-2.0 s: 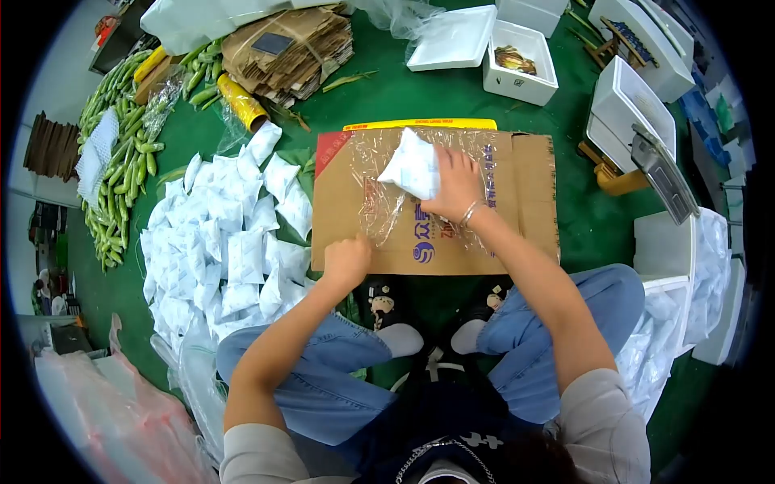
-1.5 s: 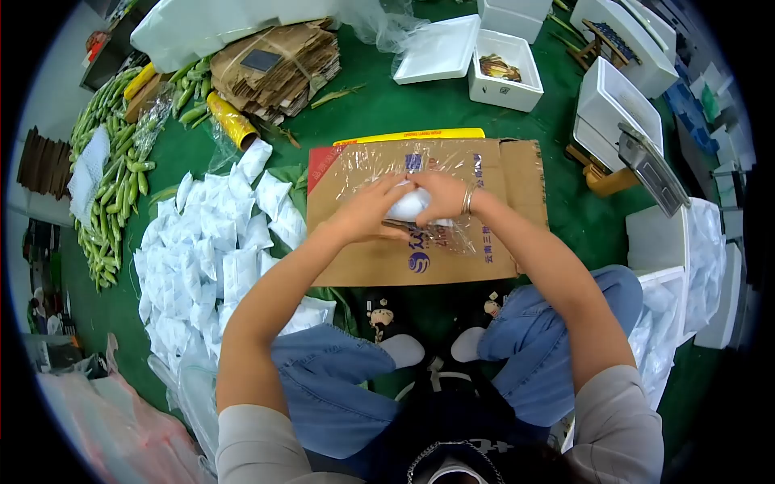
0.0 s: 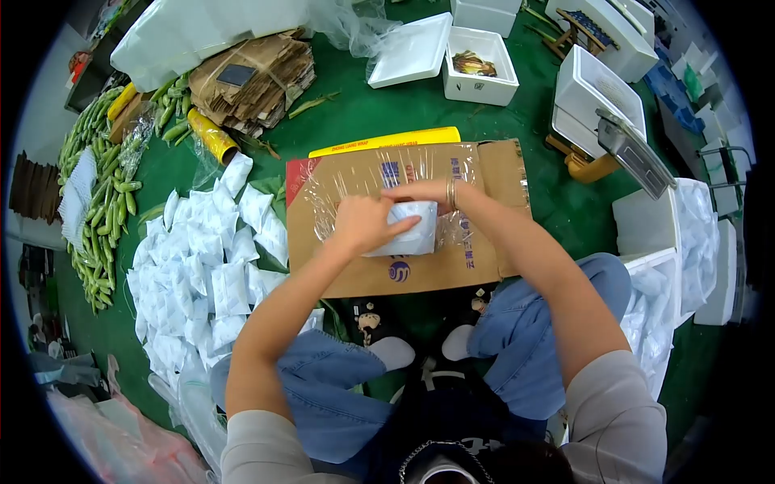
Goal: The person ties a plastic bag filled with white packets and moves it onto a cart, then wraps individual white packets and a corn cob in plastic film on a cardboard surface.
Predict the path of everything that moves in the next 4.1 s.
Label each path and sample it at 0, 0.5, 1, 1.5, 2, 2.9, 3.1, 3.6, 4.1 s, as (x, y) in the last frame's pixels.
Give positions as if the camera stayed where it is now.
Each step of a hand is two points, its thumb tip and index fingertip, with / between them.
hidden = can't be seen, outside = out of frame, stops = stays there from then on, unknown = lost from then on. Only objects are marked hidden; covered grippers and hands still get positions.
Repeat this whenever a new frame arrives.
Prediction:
white packet: (404, 229) (402, 385) (422, 304) (536, 299) (670, 346) hidden hidden hidden hidden
white packet: hidden hidden hidden hidden hidden (230, 284) (231, 287) (380, 235) (373, 178)
clear plastic film: (390, 179) (396, 191) (402, 195) (402, 195) (402, 195) (402, 195) (402, 195) (402, 195) (378, 207)
left hand: (411, 222)/(388, 204) (421, 367)/(423, 360) (369, 315)/(393, 285) (489, 294)/(500, 311) (636, 378)/(670, 317) (248, 303)/(217, 294) (246, 299)/(211, 295) (359, 292)/(340, 230) (344, 235)/(320, 234)
right hand: (385, 195)/(382, 214) (373, 225)/(366, 213) (451, 236)/(443, 238) (504, 370)/(513, 353) (693, 314)/(697, 302) (662, 271)/(673, 247) (603, 244)/(613, 214) (354, 301)/(356, 247) (394, 209)/(410, 156)

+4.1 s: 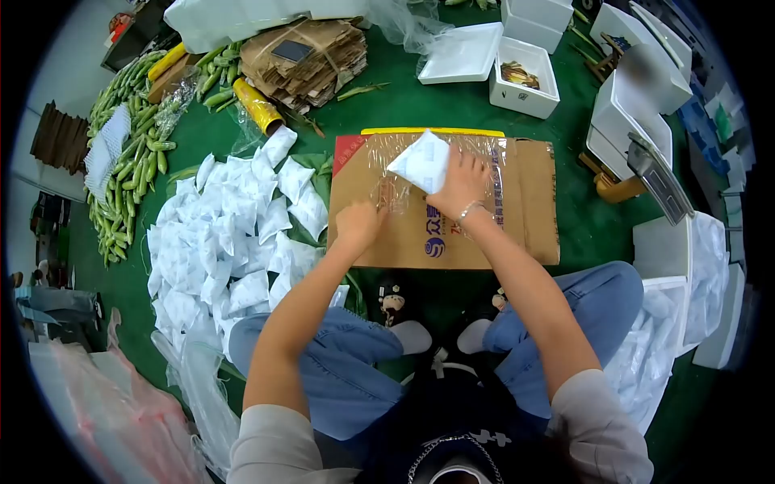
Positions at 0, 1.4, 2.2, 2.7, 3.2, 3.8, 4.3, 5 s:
white packet: (423, 163) (422, 253) (441, 238) (435, 348) (487, 284) (662, 406) hidden hidden
clear plastic film: (418, 194) (431, 187) (436, 186) (446, 206) (463, 200) (463, 200) (444, 188) (422, 189)
left hand: (384, 213)/(361, 209) (430, 216)/(425, 224) (455, 215)/(444, 211) (447, 338)/(451, 351) (436, 256)/(473, 238) (630, 428)/(663, 404) (406, 185)/(400, 176) (362, 220)/(345, 221)
right hand: (438, 196)/(460, 148) (457, 272)/(453, 231) (434, 193)/(428, 208) (455, 274)/(448, 267) (496, 364)/(523, 326) (684, 399)/(692, 386) (623, 61)/(614, 15) (422, 123)/(438, 92)

